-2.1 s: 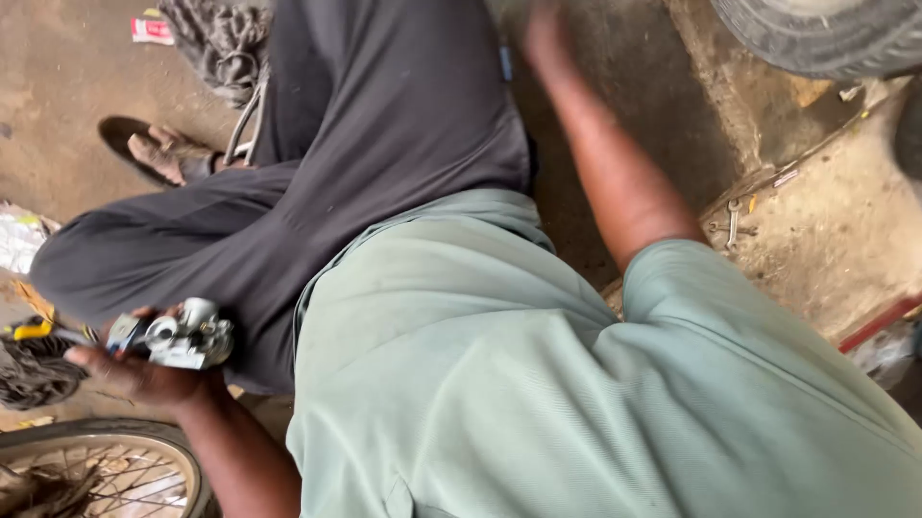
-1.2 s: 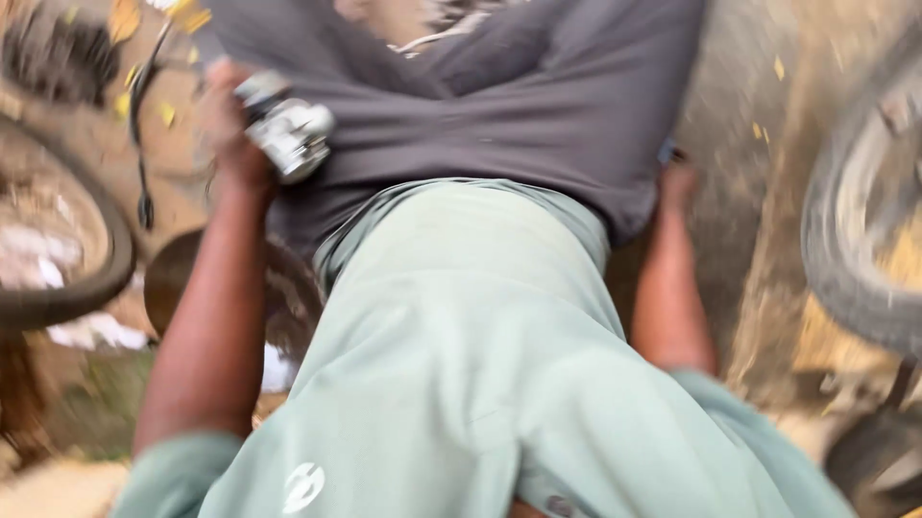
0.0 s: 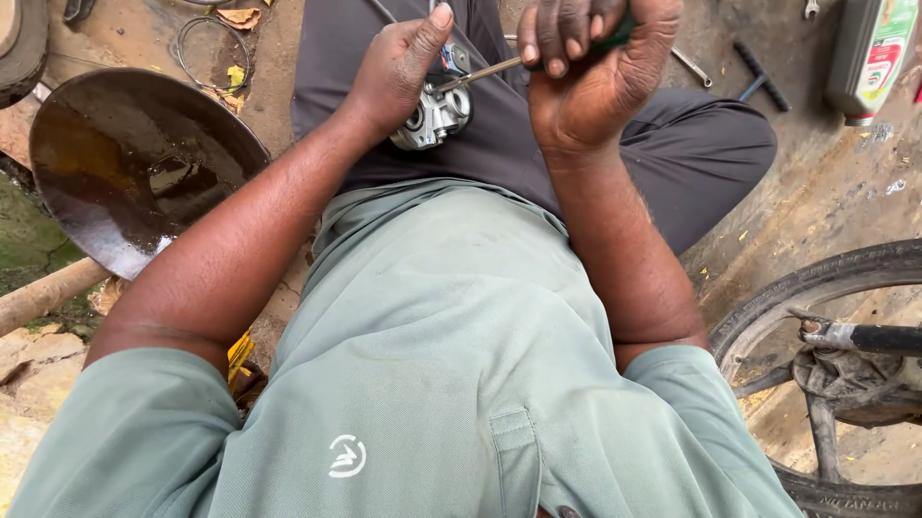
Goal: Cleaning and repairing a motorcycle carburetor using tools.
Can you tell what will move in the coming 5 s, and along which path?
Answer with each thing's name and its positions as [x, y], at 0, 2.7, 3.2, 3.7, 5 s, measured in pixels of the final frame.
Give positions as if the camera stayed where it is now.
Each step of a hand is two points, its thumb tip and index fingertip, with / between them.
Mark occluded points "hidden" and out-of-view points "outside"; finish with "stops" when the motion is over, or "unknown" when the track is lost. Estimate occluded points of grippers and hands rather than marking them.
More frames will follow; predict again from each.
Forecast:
green-handled screwdriver: [555, 52] hidden [521, 57] [532, 74] [542, 79]
left hand: [444, 18]/[433, 71] [442, 29]/[425, 73] [445, 31]/[424, 75] [451, 37]/[427, 79] [433, 32]/[450, 77]

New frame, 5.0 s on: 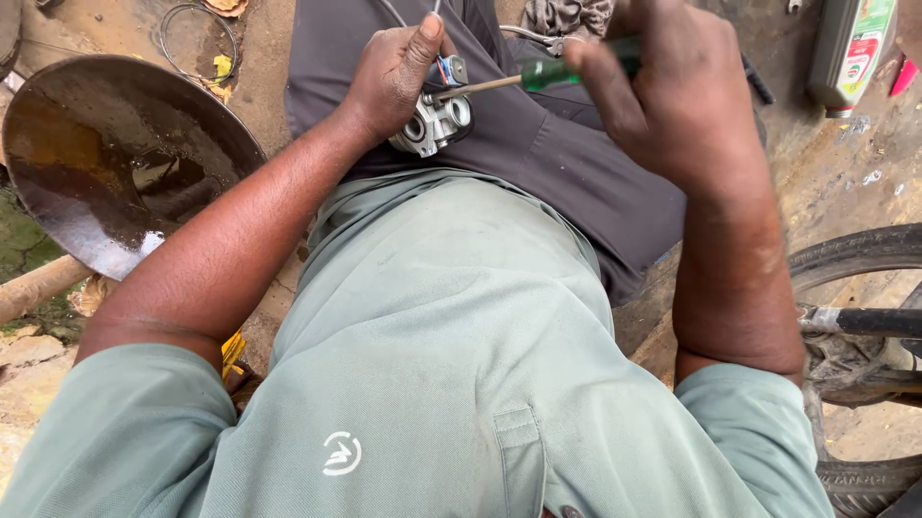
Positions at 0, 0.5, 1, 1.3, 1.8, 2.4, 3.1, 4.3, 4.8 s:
green-handled screwdriver: [547, 75] [544, 67] [545, 60] [545, 49] [547, 53] [551, 55] [557, 63] [579, 84] [614, 86]
cylindrical solenoid with cable and yellow connector: [452, 70] [455, 65] [454, 62] [454, 59] [456, 60] [457, 61] [458, 66] [473, 81] [472, 88]
left hand: [434, 27]/[447, 73] [438, 22]/[446, 65] [442, 23]/[447, 63] [441, 21]/[451, 62] [444, 22]/[447, 60] [446, 22]/[447, 58] [446, 27]/[437, 69] [460, 72]/[457, 81] [455, 78]/[461, 87]
right hand: [585, 38]/[622, 11] [555, 77]/[600, 3] [579, 41]/[601, 4] [574, 79]/[607, 25] [594, 53]/[611, 21] [602, 45]/[621, 18] [588, 42]/[619, 19] [619, 85]/[640, 48] [676, 66]/[690, 52]

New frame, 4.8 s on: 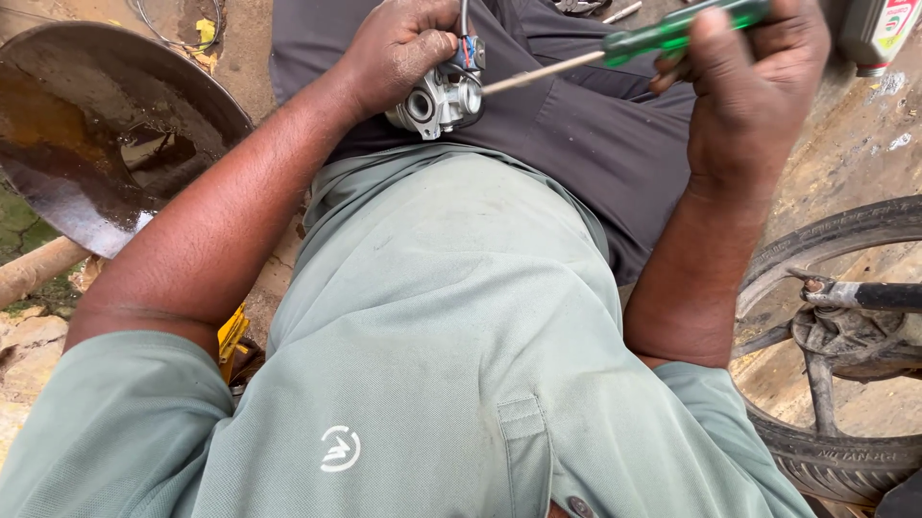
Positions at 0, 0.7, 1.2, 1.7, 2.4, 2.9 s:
silver metal carburetor body: [439, 101] [435, 108] [457, 118] [458, 111] [463, 116] [468, 118]
green-handled screwdriver: [625, 48] [565, 56] [530, 61] [527, 98] [576, 102] [616, 110]
cylindrical solenoid with cable and yellow connector: [470, 53] [464, 56] [472, 76] [494, 99] [542, 106] [580, 112]
left hand: [451, 42]/[457, 52] [440, 46]/[460, 48] [460, 102]/[478, 26] [470, 131]/[494, 52] [470, 134]/[494, 54] [470, 133]/[480, 84]
right hand: [696, 22]/[711, 5] [486, 54]/[505, 37] [484, 59]/[496, 54] [480, 125]/[505, 96] [526, 122]/[539, 100] [568, 124]/[578, 104]

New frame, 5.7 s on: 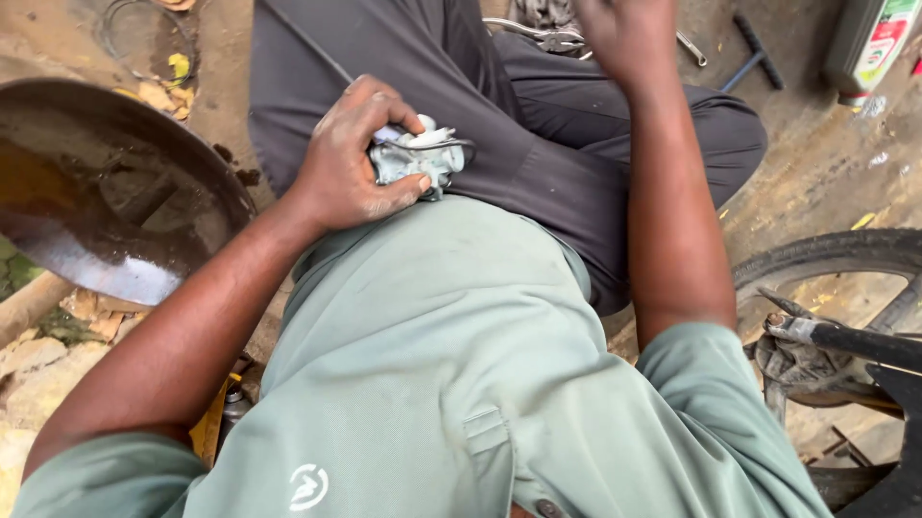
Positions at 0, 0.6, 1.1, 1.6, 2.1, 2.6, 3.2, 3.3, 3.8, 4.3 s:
silver metal carburetor body: [418, 161] [399, 170] [400, 176] [402, 176] [417, 188] [402, 185] [439, 180] [439, 185] [504, 243] [504, 243]
green-handled screwdriver: hidden [504, 143] [494, 167] [539, 150] [630, 125] [654, 189] [670, 189] [666, 193] [634, 203] [614, 211]
white plunger with spring and needle: [429, 138] [424, 139] [424, 149] [461, 136] [546, 100] [642, 130] [606, 136] [609, 138] [602, 150] [601, 164]
left hand: [421, 179]/[410, 130] [417, 175]/[405, 131] [420, 181]/[407, 132] [418, 175]/[406, 136] [433, 202]/[425, 146] [411, 201]/[383, 146] [442, 187]/[434, 119] [447, 183]/[439, 120] [546, 210]/[539, 185] [578, 195]/[582, 180]

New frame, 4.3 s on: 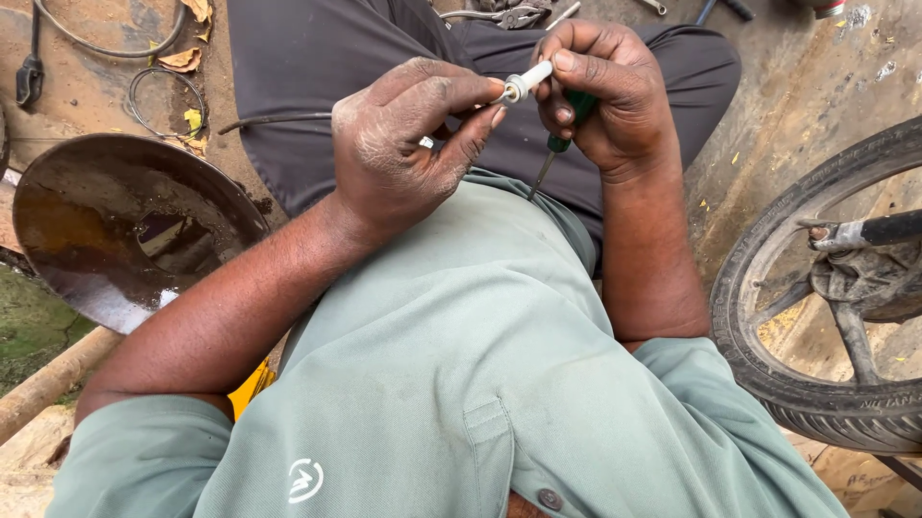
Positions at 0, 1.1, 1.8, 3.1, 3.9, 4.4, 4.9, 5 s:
green-handled screwdriver: [563, 132] [561, 130] [570, 122] [572, 114] [574, 138] [568, 144] hidden hidden
white plunger with spring and needle: [526, 81] [513, 80] [510, 73] [479, 112] [485, 133] stops
left hand: [504, 106]/[497, 86] [494, 110]/[483, 94] [471, 98]/[461, 86] [478, 130]/[473, 106] [481, 144]/[475, 127] stops
right hand: [566, 57]/[550, 70] [560, 58]/[545, 71] [563, 63]/[553, 62] [505, 121]/[508, 79] [514, 132]/[512, 115] [509, 133]/[512, 119] [494, 134]/[517, 138] [491, 135]/[514, 139]

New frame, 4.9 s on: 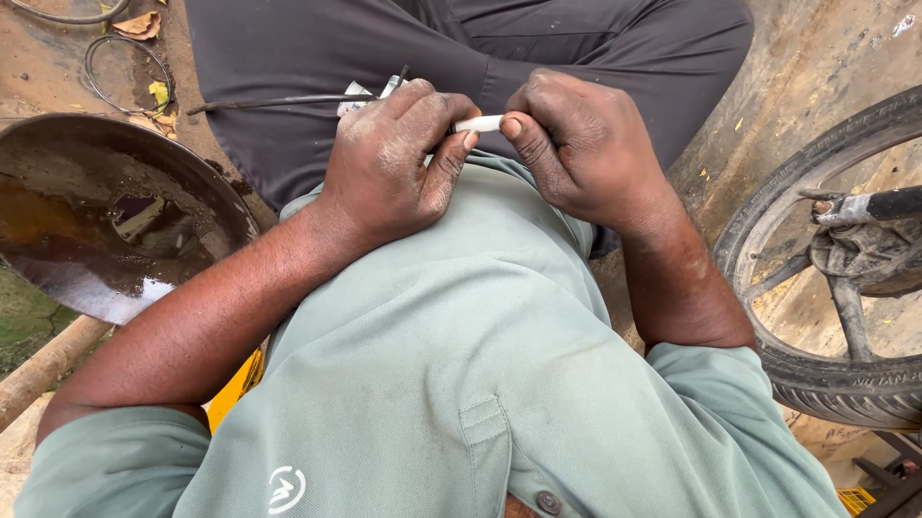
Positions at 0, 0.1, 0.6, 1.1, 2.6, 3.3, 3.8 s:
green-handled screwdriver: hidden hidden hidden [549, 143] [528, 135] [531, 132] [537, 136]
white plunger with spring and needle: [481, 124] [479, 122] [481, 125] [481, 123] [453, 84] [441, 70] [450, 77]
left hand: [478, 131]/[469, 120] [477, 129]/[467, 117] [481, 133]/[472, 123] [479, 134]/[480, 126] [443, 97]/[449, 29] [423, 61]/[439, 72] [443, 82]/[448, 79]
right hand: [495, 122]/[519, 125] [492, 123]/[517, 126] [497, 126]/[513, 131] [487, 130]/[496, 107] [451, 129]/[463, 98] [457, 114]/[477, 96] [463, 115]/[484, 101]

